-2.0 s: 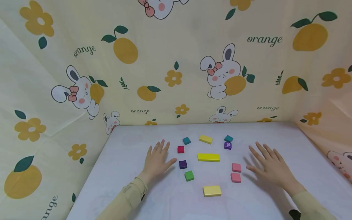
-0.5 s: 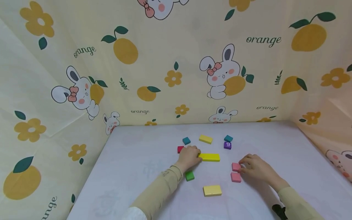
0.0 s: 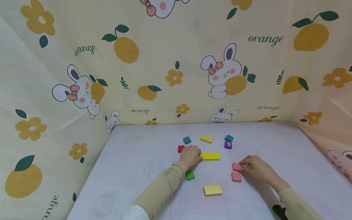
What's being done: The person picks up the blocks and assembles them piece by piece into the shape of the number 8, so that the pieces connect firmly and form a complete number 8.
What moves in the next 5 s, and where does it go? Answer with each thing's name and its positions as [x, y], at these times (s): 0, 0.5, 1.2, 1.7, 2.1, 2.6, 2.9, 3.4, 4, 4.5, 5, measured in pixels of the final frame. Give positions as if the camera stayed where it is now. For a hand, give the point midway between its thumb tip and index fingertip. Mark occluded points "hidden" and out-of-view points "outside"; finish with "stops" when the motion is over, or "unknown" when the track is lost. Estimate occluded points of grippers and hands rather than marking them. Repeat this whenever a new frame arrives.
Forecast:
pink square block: [237, 167] [237, 167] [229, 164] [225, 163] stops
right hand: [243, 168] [242, 168] [235, 166] [231, 164] [230, 163] [230, 164] [229, 164] [229, 157] [233, 146] stops

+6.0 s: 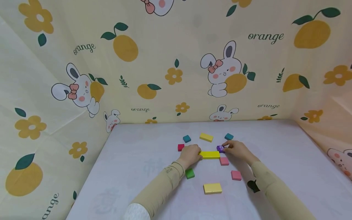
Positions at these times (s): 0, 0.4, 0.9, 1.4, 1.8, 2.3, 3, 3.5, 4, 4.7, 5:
red square block: [180, 147] [180, 147] [180, 147] [180, 147] [180, 147] [182, 148] [182, 148] [186, 148] [192, 149] [195, 150] [195, 149]
left hand: [205, 156] [204, 156] [204, 155] [204, 154] [201, 151] [187, 148] [182, 148] [187, 148] [193, 148] [196, 149] [196, 149]

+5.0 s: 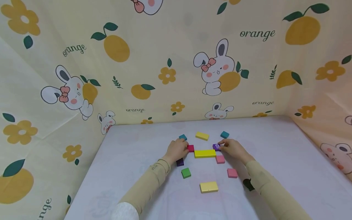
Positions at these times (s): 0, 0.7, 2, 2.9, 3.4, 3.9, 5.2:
dark purple square block: [180, 162] [180, 162] [179, 162] [184, 161] [190, 160] stops
left hand: [192, 148] [190, 153] [179, 163] [185, 160] [192, 160] stops

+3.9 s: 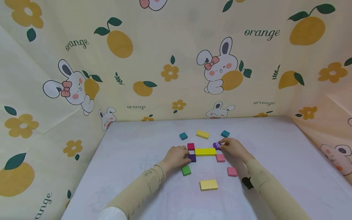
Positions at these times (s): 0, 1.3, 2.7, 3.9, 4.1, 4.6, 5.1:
pink square block: [232, 172] [232, 172] [233, 173] [222, 167] stops
right hand: [222, 145] [227, 149] [239, 172] [228, 169] stops

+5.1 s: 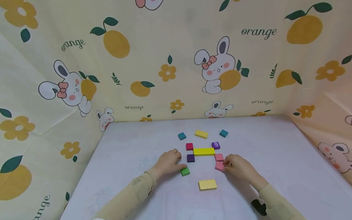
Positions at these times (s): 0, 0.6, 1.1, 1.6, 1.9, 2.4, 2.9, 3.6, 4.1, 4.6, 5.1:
green square block: [185, 172] [185, 171] [185, 170] [189, 170] [192, 168] [193, 166] stops
pale yellow rectangular block: [207, 185] [207, 185] [207, 185] [207, 185] [207, 185] [207, 185] [207, 185] [207, 185] [207, 185] [208, 185] [208, 177]
left hand: [187, 163] [186, 172] [185, 172] [189, 172] [192, 171] stops
right hand: [226, 167] [226, 167] [226, 167] [226, 167] [226, 167] [226, 167] [226, 167] [225, 167] [215, 178] [213, 184] [214, 178]

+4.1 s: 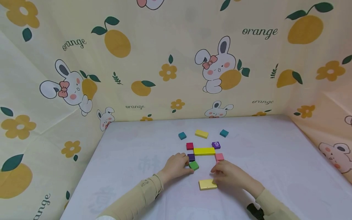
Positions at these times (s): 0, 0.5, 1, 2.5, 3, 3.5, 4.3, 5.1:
pale yellow rectangular block: [208, 185] [208, 184] [208, 177] [207, 170] stops
right hand: [215, 178] [213, 184] [215, 177] [214, 171] [216, 165] [221, 151] [229, 132] [228, 131]

